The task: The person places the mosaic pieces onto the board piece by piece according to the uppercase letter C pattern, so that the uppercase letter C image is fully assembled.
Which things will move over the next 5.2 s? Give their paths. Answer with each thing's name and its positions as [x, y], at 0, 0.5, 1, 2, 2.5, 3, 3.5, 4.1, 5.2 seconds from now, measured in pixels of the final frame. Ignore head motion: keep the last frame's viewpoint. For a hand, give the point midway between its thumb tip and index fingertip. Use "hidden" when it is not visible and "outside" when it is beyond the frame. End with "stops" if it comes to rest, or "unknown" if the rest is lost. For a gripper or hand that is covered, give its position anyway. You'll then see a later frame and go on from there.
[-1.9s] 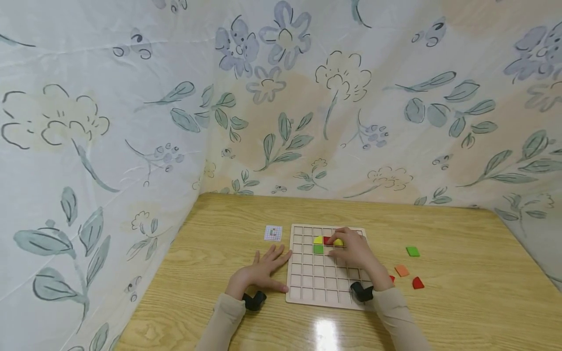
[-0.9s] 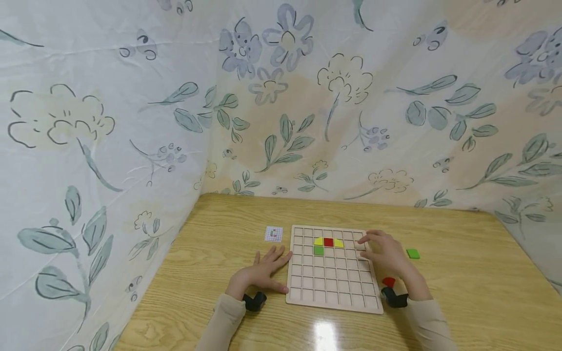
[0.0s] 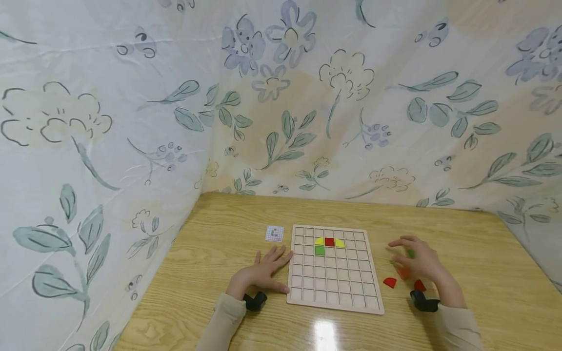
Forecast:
green square tile: [411, 253] [411, 253] [414, 251] [412, 250] [403, 245] [392, 242] [379, 241] [365, 245] [338, 248]
right hand: [393, 254] [408, 255] [419, 254] [417, 252] [409, 247] [397, 244] [383, 244] [370, 247] [342, 250]

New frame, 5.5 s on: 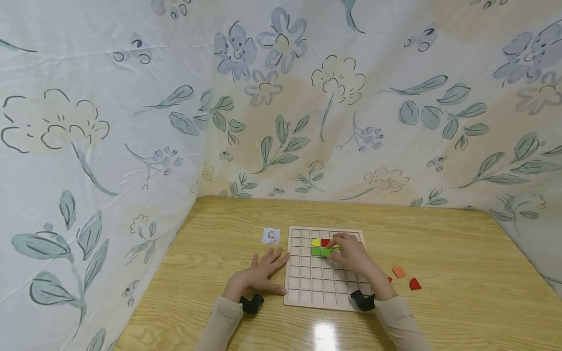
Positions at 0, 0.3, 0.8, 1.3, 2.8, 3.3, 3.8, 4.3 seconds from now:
green square tile: [325, 252] [321, 256] [317, 260] stops
right hand: [330, 255] [325, 258] [321, 262] [320, 263] [347, 259] [363, 264] [379, 272] [385, 282]

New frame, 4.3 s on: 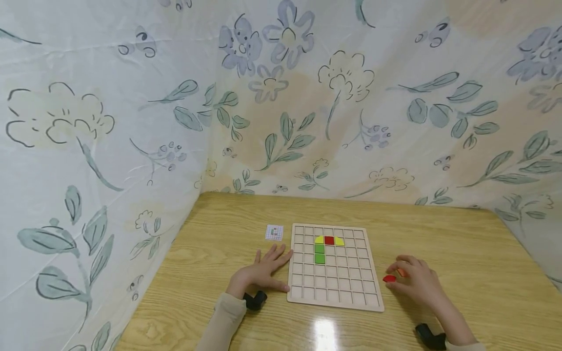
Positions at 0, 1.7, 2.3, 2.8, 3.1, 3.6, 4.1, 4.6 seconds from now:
red quarter-circle tile: [390, 279] [387, 275] [386, 275] [375, 270] [367, 268] [352, 265] [340, 264] [328, 265]
right hand: [389, 281] [391, 280] [389, 279] [379, 274] [371, 272] [356, 269] [345, 268] [333, 269]

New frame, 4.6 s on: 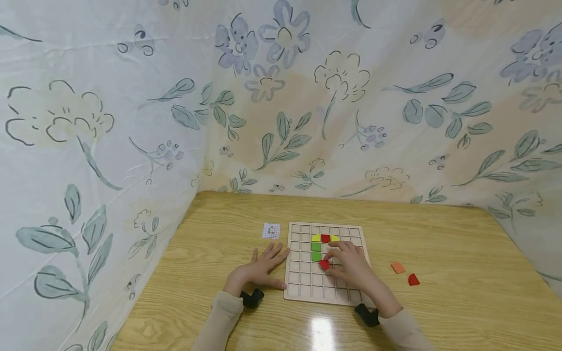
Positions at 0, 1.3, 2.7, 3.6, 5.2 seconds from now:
orange square tile: [398, 267] [398, 267] [398, 267] [398, 267] [383, 267]
right hand: [328, 268] [322, 270] [356, 269] [387, 272] [388, 269]

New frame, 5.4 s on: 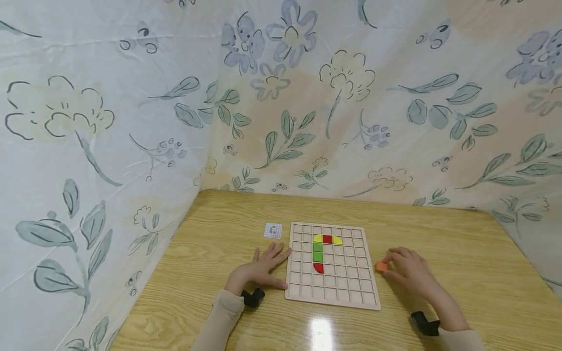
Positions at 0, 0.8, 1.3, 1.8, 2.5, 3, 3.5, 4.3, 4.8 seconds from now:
orange square tile: [381, 266] [356, 266] [341, 266] [333, 266] stops
right hand: [385, 269] [360, 270] [345, 271] [337, 270] [333, 271] [334, 270] [333, 270] [334, 269] [326, 267]

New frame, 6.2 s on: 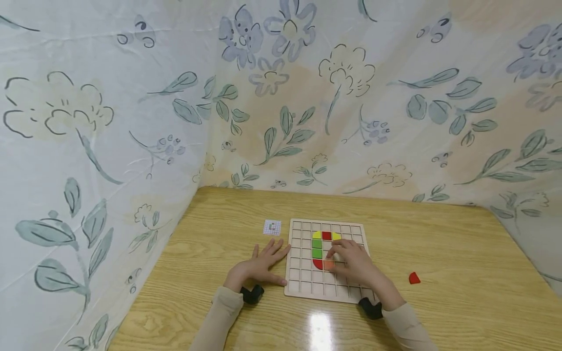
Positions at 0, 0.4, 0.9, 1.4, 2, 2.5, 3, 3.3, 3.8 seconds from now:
red quarter-circle tile: [414, 278] [414, 278] [414, 278] [414, 278] [414, 278] [414, 278] [416, 279] [415, 279] [398, 271]
right hand: [331, 265] [342, 267] [356, 270] [375, 271] [399, 278] [411, 282] [420, 284] [419, 283] [402, 276]

